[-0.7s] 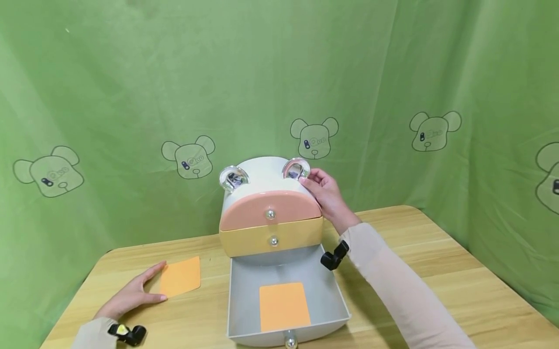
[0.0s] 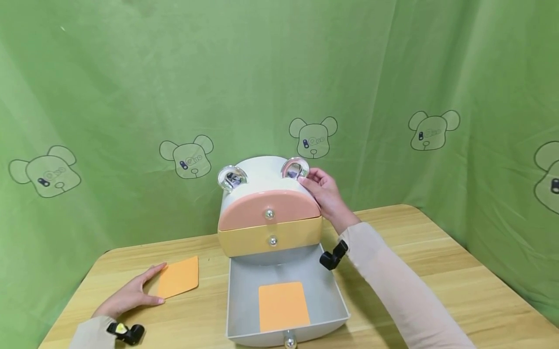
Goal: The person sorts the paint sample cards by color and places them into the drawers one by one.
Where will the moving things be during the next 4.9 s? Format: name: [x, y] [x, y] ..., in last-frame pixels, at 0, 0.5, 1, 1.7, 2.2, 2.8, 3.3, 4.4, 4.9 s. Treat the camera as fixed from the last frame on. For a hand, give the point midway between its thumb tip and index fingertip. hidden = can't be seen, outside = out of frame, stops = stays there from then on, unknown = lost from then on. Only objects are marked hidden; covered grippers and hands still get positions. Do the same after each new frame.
orange paint sample card: [178, 277] [178, 278] [178, 277] [177, 273] [193, 282] [263, 289] [275, 301] [281, 301] [281, 301]
left hand: [181, 279] [182, 279] [181, 278] [178, 274] [192, 278] [256, 285] [271, 281] [298, 348] unknown

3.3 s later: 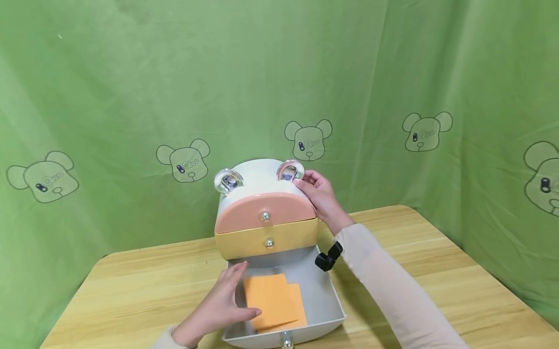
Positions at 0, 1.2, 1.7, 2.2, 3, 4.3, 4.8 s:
gray drawer with pearl knob: [281, 300] [281, 300] [278, 297] [275, 294] [275, 294] [278, 298] [280, 285]
left hand: [268, 283] outside unknown

